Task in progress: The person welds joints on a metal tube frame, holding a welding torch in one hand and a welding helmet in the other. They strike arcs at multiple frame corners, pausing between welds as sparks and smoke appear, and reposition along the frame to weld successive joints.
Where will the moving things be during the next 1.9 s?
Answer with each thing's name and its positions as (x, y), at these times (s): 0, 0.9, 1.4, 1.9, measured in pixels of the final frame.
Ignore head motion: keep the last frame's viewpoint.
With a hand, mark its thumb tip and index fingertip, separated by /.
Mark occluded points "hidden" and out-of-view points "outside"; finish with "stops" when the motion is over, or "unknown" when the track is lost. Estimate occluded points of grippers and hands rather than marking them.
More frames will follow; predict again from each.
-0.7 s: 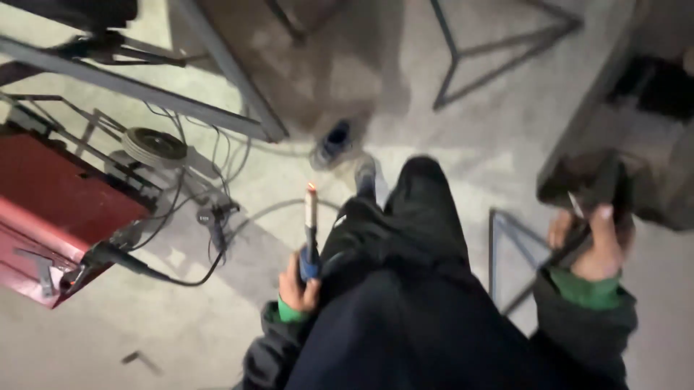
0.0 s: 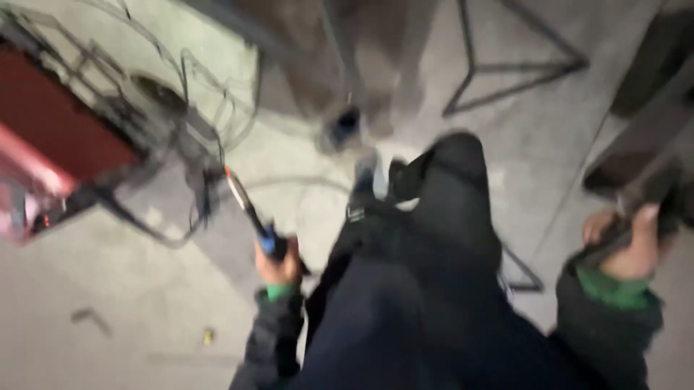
welding torch with blue and black handle: (260, 225) (252, 201) (272, 192) (274, 195)
dark welding helmet: (648, 125) (640, 83) (672, 65) outside
left hand: (300, 237)/(280, 224) (289, 225)/(263, 196) (300, 228)/(286, 189) (301, 227)/(297, 206)
right hand: (646, 215)/(651, 196) (686, 126)/(678, 128) outside/(689, 128) (670, 126)/(657, 125)

